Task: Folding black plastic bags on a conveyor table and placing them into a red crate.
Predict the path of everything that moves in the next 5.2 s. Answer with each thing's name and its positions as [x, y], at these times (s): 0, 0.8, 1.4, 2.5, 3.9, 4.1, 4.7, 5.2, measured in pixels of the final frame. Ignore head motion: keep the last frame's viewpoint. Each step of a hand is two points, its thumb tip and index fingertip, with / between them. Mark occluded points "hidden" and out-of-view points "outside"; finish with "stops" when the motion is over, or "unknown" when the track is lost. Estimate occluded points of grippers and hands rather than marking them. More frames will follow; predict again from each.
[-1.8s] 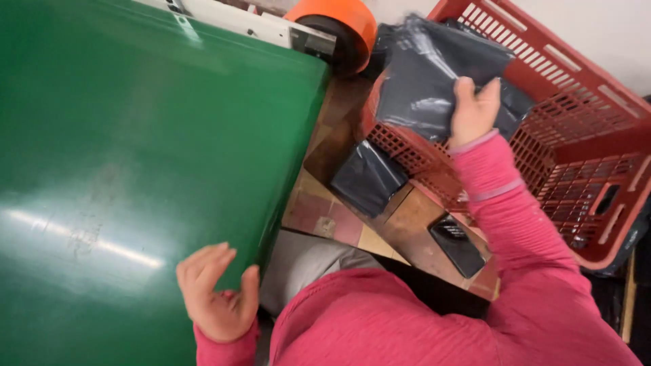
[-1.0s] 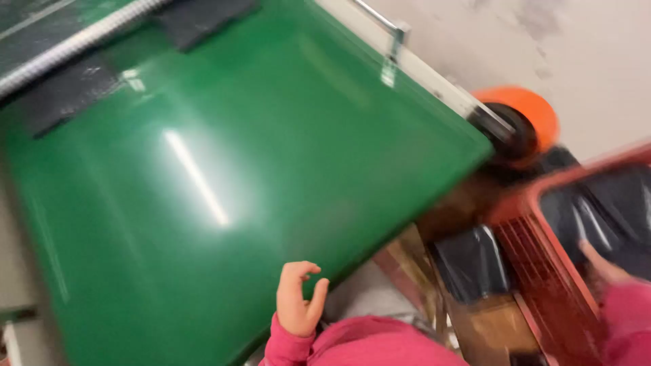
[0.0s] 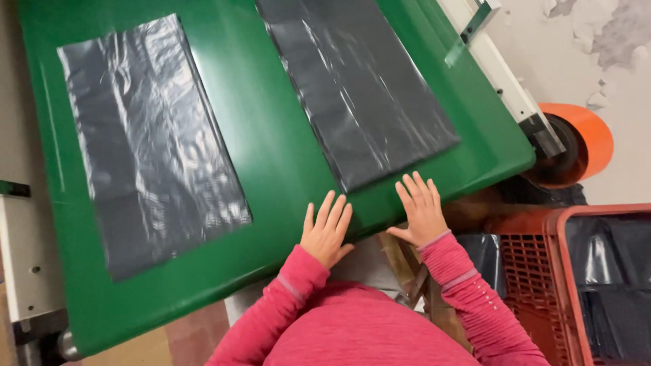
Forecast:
black plastic bag: [358, 83] [343, 140] [336, 140] [365, 184] [367, 200] stops
black plastic bag: [153, 147] [153, 147] [153, 147] [153, 147] [75, 304] [56, 323] [156, 203] [150, 209]
left hand: [350, 248]/[348, 206] [283, 119]/[284, 112] [275, 103]/[257, 98] [321, 233]/[319, 229] [145, 353]/[138, 338] outside [82, 177]/[69, 172] [120, 205]/[107, 193]
right hand: [387, 231]/[398, 185] [394, 99]/[399, 87] [354, 85]/[358, 68] [345, 241]/[338, 209] [222, 329]/[196, 317] [254, 327]/[238, 327] [182, 143]/[182, 136] [191, 160]/[188, 145]

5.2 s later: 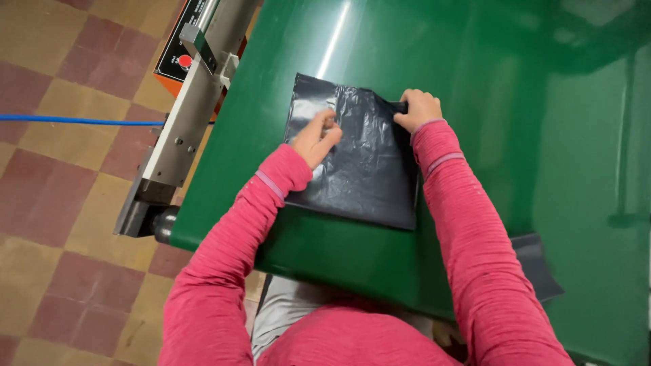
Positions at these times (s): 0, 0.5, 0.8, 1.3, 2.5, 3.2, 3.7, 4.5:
black plastic bag: [534, 266] [534, 266] [534, 266] [534, 266] [595, 335] outside outside outside
black plastic bag: [354, 153] [355, 180] [350, 193] [371, 203] [591, 336] outside outside outside
left hand: [336, 133]/[327, 111] [279, 153]/[286, 137] [287, 229]/[288, 217] [342, 181]/[345, 197] [591, 306]/[573, 289] outside outside outside
right hand: [394, 123]/[402, 108] [399, 230]/[395, 226] [346, 261]/[345, 230] [385, 242]/[380, 230] outside outside outside outside

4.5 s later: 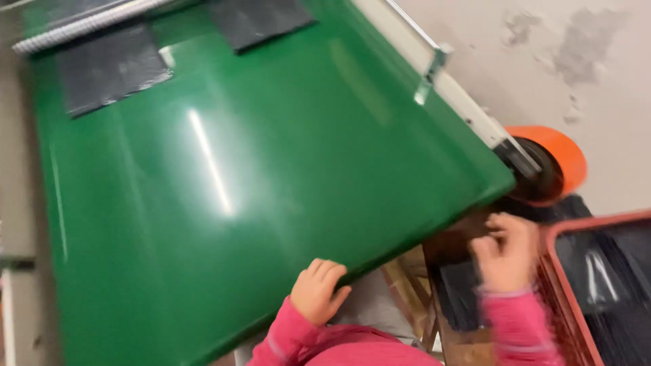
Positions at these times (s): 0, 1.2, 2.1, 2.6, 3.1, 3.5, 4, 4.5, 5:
black plastic bag: [259, 20] [329, 159] [324, 162] [322, 156] [331, 180] [346, 193] [351, 194] [341, 212] [341, 212]
black plastic bag: [112, 69] [112, 69] [112, 69] [112, 69] [112, 69] [112, 69] [112, 69] [112, 69] [119, 293]
left hand: [347, 288]/[343, 269] [340, 253]/[345, 241] [267, 150]/[260, 148] [310, 175]/[316, 155] [299, 214]/[277, 190] [329, 219]/[327, 222] [331, 181]/[318, 182] outside/[176, 331] outside
right hand: [485, 239]/[499, 220] [427, 233]/[411, 213] [340, 111]/[340, 99] [350, 117]/[346, 106] [372, 198]/[363, 184] [334, 245]/[324, 228] [369, 211]/[362, 202] [236, 348]/[209, 324] [202, 359]/[165, 352]

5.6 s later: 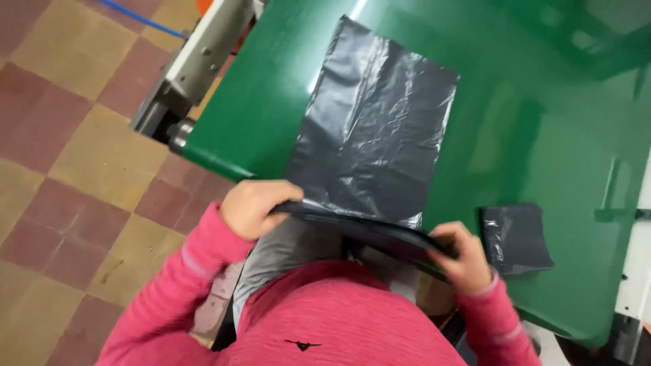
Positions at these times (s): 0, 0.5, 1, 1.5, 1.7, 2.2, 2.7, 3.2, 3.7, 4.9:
black plastic bag: [515, 239] [515, 239] [515, 239] [515, 239] [515, 239] [515, 239] [515, 239] [561, 271] [539, 261] outside
black plastic bag: [371, 142] [371, 123] [376, 121] [379, 140] [380, 144] [405, 179] [424, 191] [554, 267] [540, 259] outside
left hand: [285, 210]/[298, 194] [357, 46]/[349, 37] [372, 64]/[362, 52] [339, 116]/[328, 86] [332, 167]/[346, 140] [370, 211]/[368, 206] [435, 177]/[420, 162] [592, 258]/[590, 248] [580, 262]/[581, 240] [533, 344]/[543, 340]
right hand: [429, 247]/[434, 233] [449, 85]/[455, 79] [430, 83]/[438, 71] [430, 178]/[431, 171] [427, 187]/[426, 178] [379, 225]/[380, 204] [440, 222]/[437, 205] [604, 303]/[639, 317] [597, 294]/outside outside

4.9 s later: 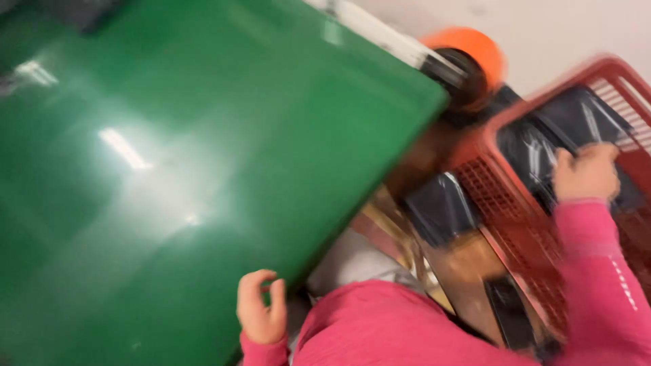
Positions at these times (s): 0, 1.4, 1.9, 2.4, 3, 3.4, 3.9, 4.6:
black plastic bag: [86, 10] [235, 189] [242, 172] [236, 168] [251, 180] [284, 173] [312, 158] [323, 176]
left hand: [279, 279]/[272, 272] [304, 271]/[304, 255] [170, 177]/[167, 172] [186, 174]/[167, 169] [175, 208]/[214, 192] [278, 178]/[255, 157] [293, 225]/[283, 219] [296, 172]/[286, 181]
right hand: [553, 159]/[576, 162] [385, 188]/[371, 180] [247, 109]/[246, 100] [248, 117]/[245, 102] [303, 167]/[291, 167] [260, 177]/[251, 148] [311, 220]/[293, 193] [351, 178]/[341, 177]

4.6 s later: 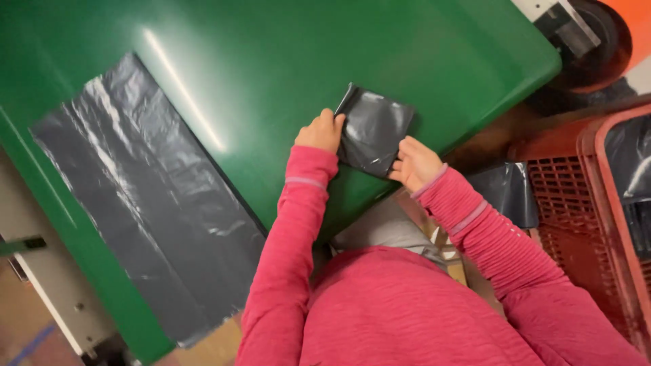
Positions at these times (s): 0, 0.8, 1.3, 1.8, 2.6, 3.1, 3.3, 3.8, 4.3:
black plastic bag: [372, 130] [345, 139] stops
black plastic bag: [148, 198] [143, 261] [141, 267] [183, 195] [160, 204] [166, 259] [188, 257] [235, 200] [251, 206]
left hand: [346, 117]/[331, 123] [204, 325]/[180, 307] outside [86, 209]/[72, 206] [70, 232]/[115, 208] [159, 314]/[133, 306] [197, 308]/[194, 307] [173, 210]/[194, 213] [214, 216]/[199, 218]
right hand: [403, 141]/[391, 137] [233, 300]/[201, 292] [264, 303]/[246, 305] [160, 138]/[156, 127] [170, 187]/[158, 188] [205, 265]/[176, 262] [204, 312]/[167, 308] [253, 230]/[245, 225] [271, 225]/[266, 210]

